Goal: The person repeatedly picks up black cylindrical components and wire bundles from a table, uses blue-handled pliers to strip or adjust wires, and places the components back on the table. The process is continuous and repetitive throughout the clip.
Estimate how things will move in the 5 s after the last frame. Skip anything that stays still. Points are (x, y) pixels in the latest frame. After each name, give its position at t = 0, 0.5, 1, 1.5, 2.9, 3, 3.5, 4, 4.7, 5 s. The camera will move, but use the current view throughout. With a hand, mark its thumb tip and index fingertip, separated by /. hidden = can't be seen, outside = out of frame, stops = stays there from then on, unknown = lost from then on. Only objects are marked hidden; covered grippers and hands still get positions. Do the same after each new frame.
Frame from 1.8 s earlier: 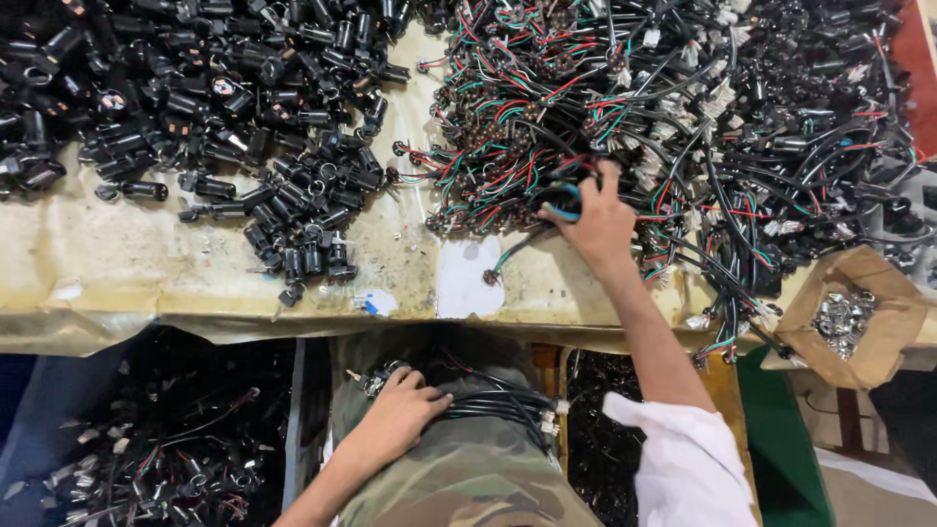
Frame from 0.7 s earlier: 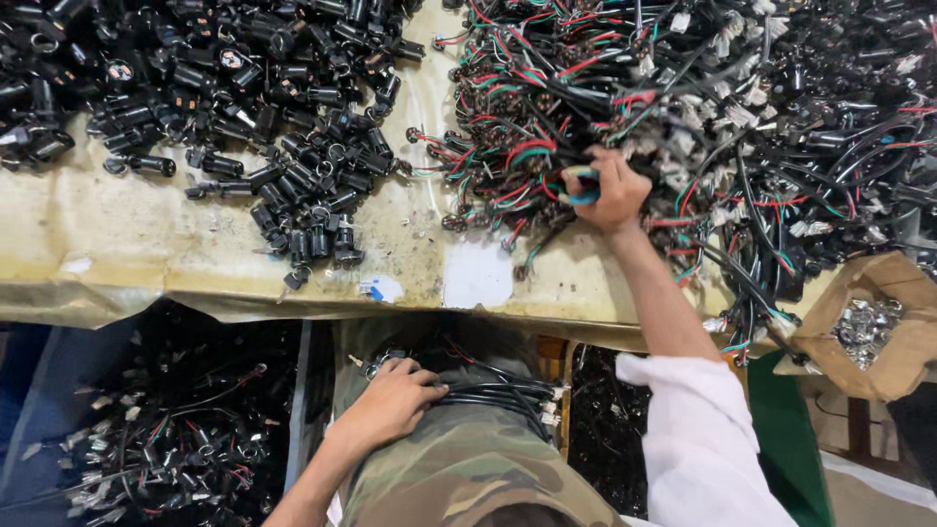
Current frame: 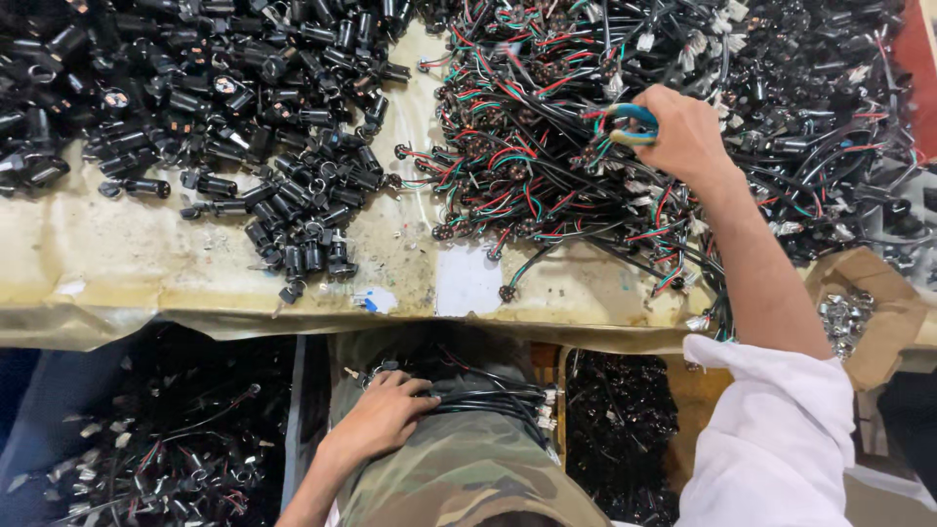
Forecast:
blue-handled pliers: (630, 124) (527, 239) (572, 233) (626, 287) (454, 251) (482, 237) (585, 240) (459, 277) (446, 271) (489, 270)
bunch of black wire harnesses: (586, 111) (574, 174) (579, 181) (587, 173) (568, 78) stops
heap of black cylindrical switches: (190, 70) (190, 70) (190, 70) (190, 70) (190, 70) (163, 42) (249, 145) (269, 183) (272, 168) (272, 168)
black cylindrical switch: hidden hidden hidden hidden hidden hidden hidden hidden (397, 247) (408, 307)
left hand: (411, 426)/(435, 405) (410, 422)/(430, 405) (464, 278)/(503, 247) (553, 112)/(539, 110) (211, 22)/outside (203, 22)/outside (268, 123)/(255, 91) (267, 209)/(187, 191) (415, 256)/(397, 231) (448, 318)/(416, 284)
right hand: (629, 137)/(635, 112) (533, 248)/(538, 221) (578, 232)/(593, 216) (607, 261)/(621, 258) (448, 252)/(442, 234) (464, 243)/(461, 223) (519, 220)/(541, 216) (459, 287)/(458, 265) (464, 286)/(454, 263) (457, 279)/(471, 262)

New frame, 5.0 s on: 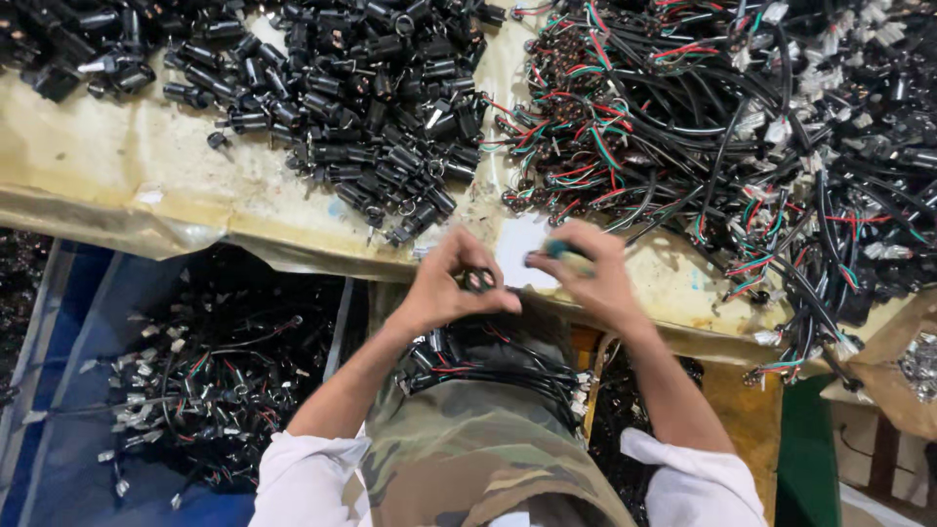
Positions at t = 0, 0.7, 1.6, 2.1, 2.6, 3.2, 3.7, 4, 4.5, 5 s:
blue-handled pliers: (565, 256) (686, 377) (656, 190) (518, 259) (522, 246) (584, 317) (648, 339) (689, 204) (612, 192) (537, 262)
black cylindrical switch: (476, 280) (521, 369) hidden hidden hidden hidden hidden hidden hidden hidden
black wire harness with coloured leads: (622, 246) (572, 294) hidden hidden hidden hidden hidden hidden hidden hidden
black cylindrical switch: (457, 171) (457, 171) (457, 171) (472, 176) (485, 289) (528, 327) (542, 378) (489, 340) hidden hidden
black wire harness with coloured leads: hidden hidden hidden (618, 233) (612, 227) (596, 252) (596, 286) (569, 317) hidden hidden
left hand: (514, 298)/(486, 258) (541, 380)/(550, 352) (465, 391)/(484, 349) (477, 193)/(475, 155) (504, 306)/(501, 276) (545, 353)/(546, 333) (567, 404)/(555, 383) (514, 362)/(538, 344) (441, 400)/(478, 378) (475, 180)/(475, 153)
right hand: (529, 260)/(547, 244) (640, 418)/(615, 373) (612, 192)/(620, 180) (532, 268)/(536, 254) (519, 260)/(526, 238) (530, 323)/(539, 312) (667, 355)/(610, 371) (645, 191)/(646, 208) (586, 170)/(595, 180) (545, 279)/(550, 244)

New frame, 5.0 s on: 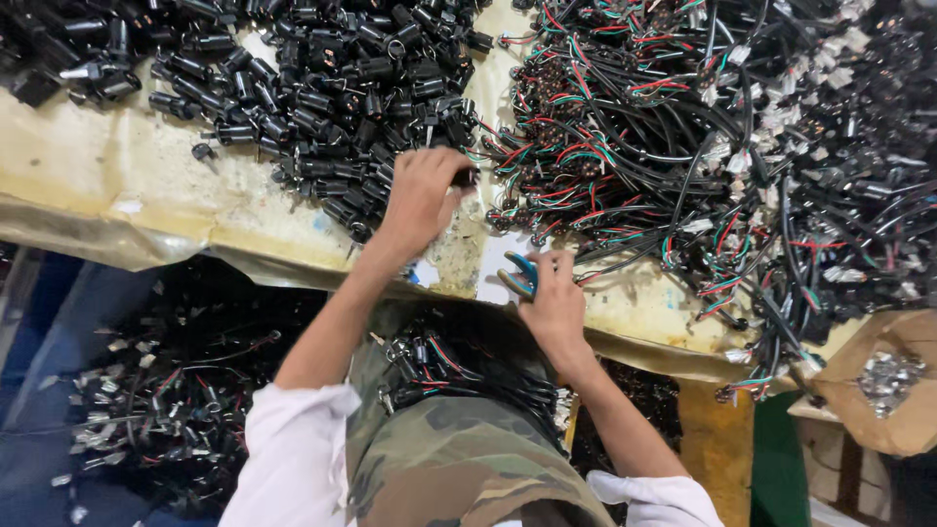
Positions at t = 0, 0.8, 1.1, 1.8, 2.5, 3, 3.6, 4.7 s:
blue-handled pliers: (520, 275) (558, 335) (535, 314) (659, 306) (523, 270) (527, 289) (545, 333) (573, 283)
black cylindrical switch: (463, 176) (495, 344) (488, 328) (440, 414) hidden hidden hidden hidden
black wire harness with coloured leads: (615, 258) (574, 227) (526, 260) (467, 437) hidden hidden hidden hidden
black cylindrical switch: (404, 232) (404, 232) (404, 232) (404, 232) (409, 229) (469, 278) (500, 349) hidden
black wire harness with coloured leads: hidden hidden hidden hidden (607, 258) (602, 258) (490, 266) (497, 375)
left hand: (465, 191)/(467, 166) (509, 372)/(499, 347) (505, 344)/(500, 326) (442, 454)/(458, 444) (422, 239)/(414, 214) (479, 297)/(478, 266) (513, 374)/(510, 357) (451, 390)/(464, 361)
right hand: (527, 292)/(534, 258) (531, 351)/(539, 332) (498, 327)/(523, 320) (604, 309)/(606, 296) (510, 285)/(526, 265) (526, 293)/(539, 280) (507, 362)/(519, 342) (580, 280)/(586, 264)

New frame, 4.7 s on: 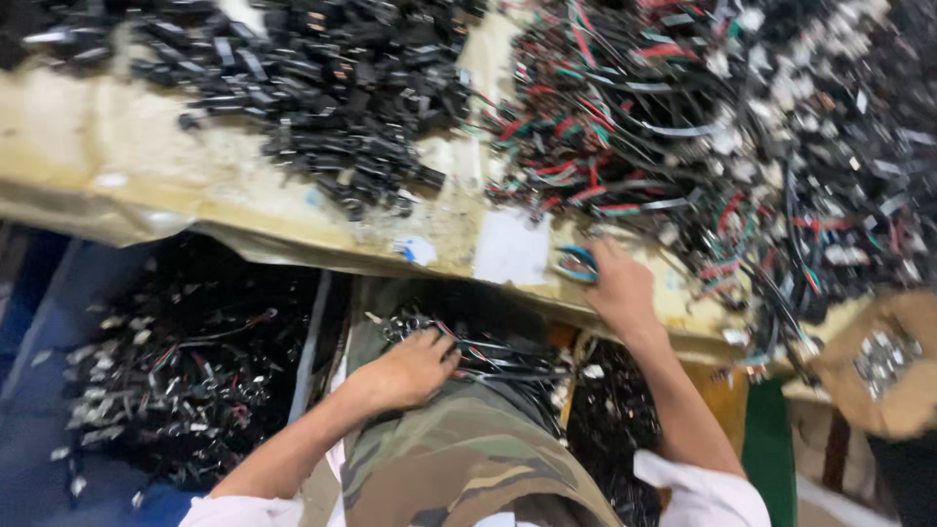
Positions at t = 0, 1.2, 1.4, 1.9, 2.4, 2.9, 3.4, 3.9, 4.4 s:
blue-handled pliers: (575, 265) (655, 354) (537, 316) (633, 344) (564, 222) (531, 241) (658, 212) (546, 313) (628, 322)
black cylindrical switch: (425, 176) (502, 308) (501, 344) (522, 385) hidden hidden hidden hidden hidden
black wire harness with coloured leads: hidden (648, 193) (535, 247) (589, 293) (520, 383) hidden hidden hidden hidden
black cylindrical switch: hidden hidden hidden hidden hidden (450, 79) (459, 239) (503, 341) (526, 386)
black wire harness with coloured leads: hidden hidden hidden hidden hidden hidden (635, 189) (543, 249) (564, 283)
left hand: (452, 375)/(464, 346) (518, 342)/(519, 321) (510, 354)/(513, 335) (543, 405)/(522, 388) (453, 396)/(466, 373) (454, 104)/(460, 94) (476, 257)/(460, 224) (520, 362)/(527, 329) (541, 395)/(529, 377)
right hand: (583, 262)/(589, 245) (555, 327)/(577, 308) (498, 342)/(511, 316) (661, 359)/(596, 376) (547, 234)/(565, 227) (546, 252)/(544, 227) (607, 207)/(612, 206) (517, 337)/(522, 310) (674, 342)/(602, 354)

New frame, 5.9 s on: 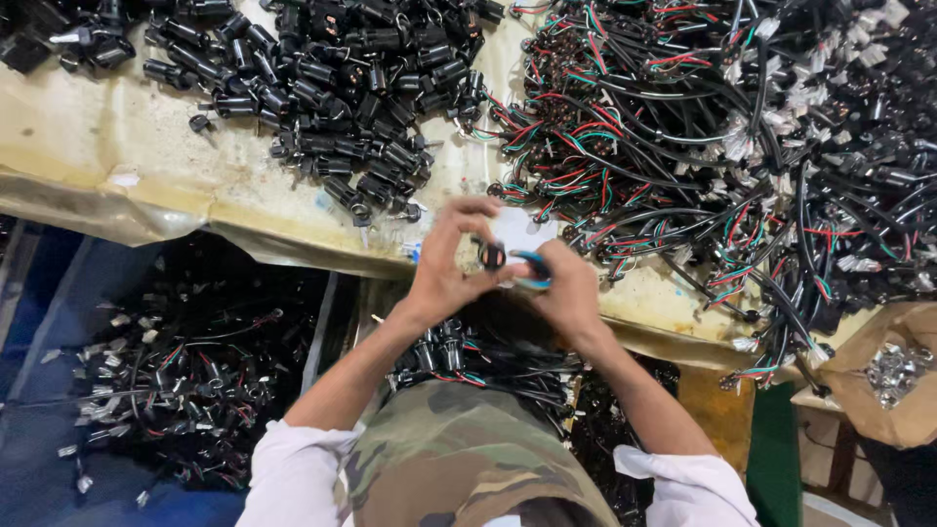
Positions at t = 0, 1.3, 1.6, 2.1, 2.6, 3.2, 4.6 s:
blue-handled pliers: (530, 271) (560, 333) (676, 378) (653, 389) (655, 317) (590, 235) (506, 264)
black cylindrical switch: (492, 256) (512, 352) (517, 370) (525, 418) (504, 392) hidden hidden
black wire harness with coloured leads: (622, 249) (532, 250) (543, 281) (560, 312) (564, 328) hidden hidden
black cylindrical switch: hidden hidden hidden hidden hidden (456, 54) (471, 250)
left hand: (518, 272)/(486, 237) (530, 372)/(534, 352) (536, 385)/(536, 362) (550, 430)/(526, 407) (514, 421)/(524, 405) (487, 94)/(479, 69) (472, 262)/(486, 227)
right hand: (520, 272)/(534, 260) (524, 357)/(526, 330) (660, 370)/(627, 383) (682, 411)/(614, 415) (654, 330)/(618, 341) (621, 248)/(604, 213) (511, 279)/(510, 255)

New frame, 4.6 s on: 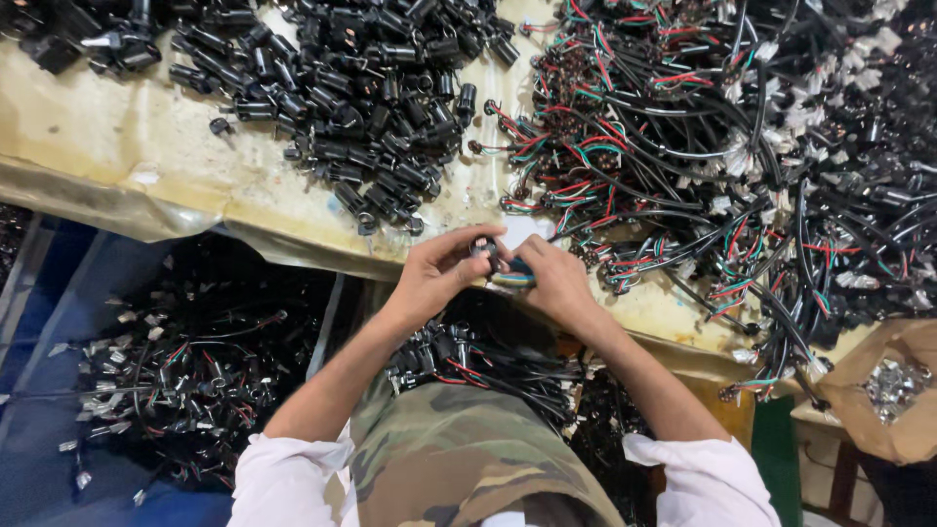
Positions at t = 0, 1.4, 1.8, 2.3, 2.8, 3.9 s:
blue-handled pliers: (512, 271) (662, 325) (578, 250) (547, 261) (547, 276) (611, 346)
black cylindrical switch: (485, 252) (528, 365) hidden hidden hidden hidden
black wire harness with coloured leads: (600, 227) (562, 286) (525, 377) hidden hidden hidden
black cylindrical switch: hidden hidden hidden (445, 176) (487, 244) (503, 338)
black wire harness with coloured leads: hidden hidden hidden hidden (627, 260) (509, 263)
left hand: (486, 263)/(500, 230) (536, 396)/(532, 369) (470, 394)/(485, 373) (438, 190)/(433, 167) (497, 262)/(494, 234) (529, 352)/(525, 335)
right hand: (517, 285)/(518, 262) (675, 350)/(623, 348) (568, 259)/(563, 236) (555, 274)/(551, 244) (541, 285)/(555, 267) (552, 364)/(560, 326)

